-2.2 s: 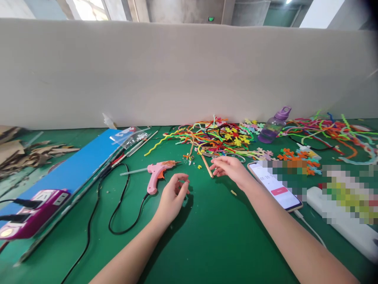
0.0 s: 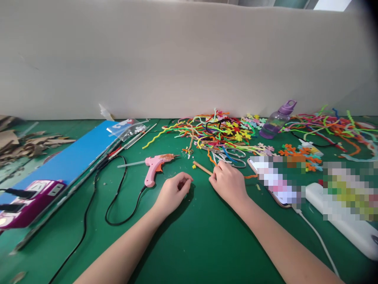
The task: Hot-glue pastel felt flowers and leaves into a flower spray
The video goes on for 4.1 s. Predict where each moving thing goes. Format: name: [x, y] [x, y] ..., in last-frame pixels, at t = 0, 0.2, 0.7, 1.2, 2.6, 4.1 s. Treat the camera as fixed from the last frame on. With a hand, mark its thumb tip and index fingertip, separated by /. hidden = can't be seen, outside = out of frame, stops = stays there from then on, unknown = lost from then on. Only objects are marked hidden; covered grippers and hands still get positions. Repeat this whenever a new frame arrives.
wooden dowel: [204, 169] [203, 172] [196, 176] [201, 171] [205, 201] [202, 175]
orange pipe cleaner: [217, 166] [216, 169] [209, 172] [199, 179] [201, 183] [197, 188]
left hand: [191, 181]/[192, 183] [189, 180]/[191, 180] [189, 180]/[192, 177] [197, 185]/[198, 186] [195, 187]/[197, 194] [193, 186]/[189, 187]
right hand: [217, 173]/[217, 175] [210, 176]/[213, 177] [206, 179]/[203, 177] [203, 186]/[198, 182] [202, 184]/[202, 183] [200, 191]/[197, 190]

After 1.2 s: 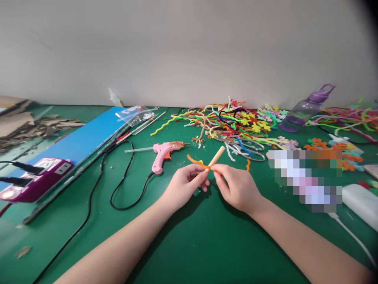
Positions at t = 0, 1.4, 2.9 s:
wooden dowel: [214, 159] [219, 194] [216, 165]
orange pipe cleaner: [213, 168] [214, 173] [211, 178]
left hand: [211, 173]/[211, 176] [209, 176]/[209, 185] [207, 175]/[201, 176]
right hand: [217, 176]/[212, 171] [215, 175]/[215, 174] [214, 182]/[209, 180]

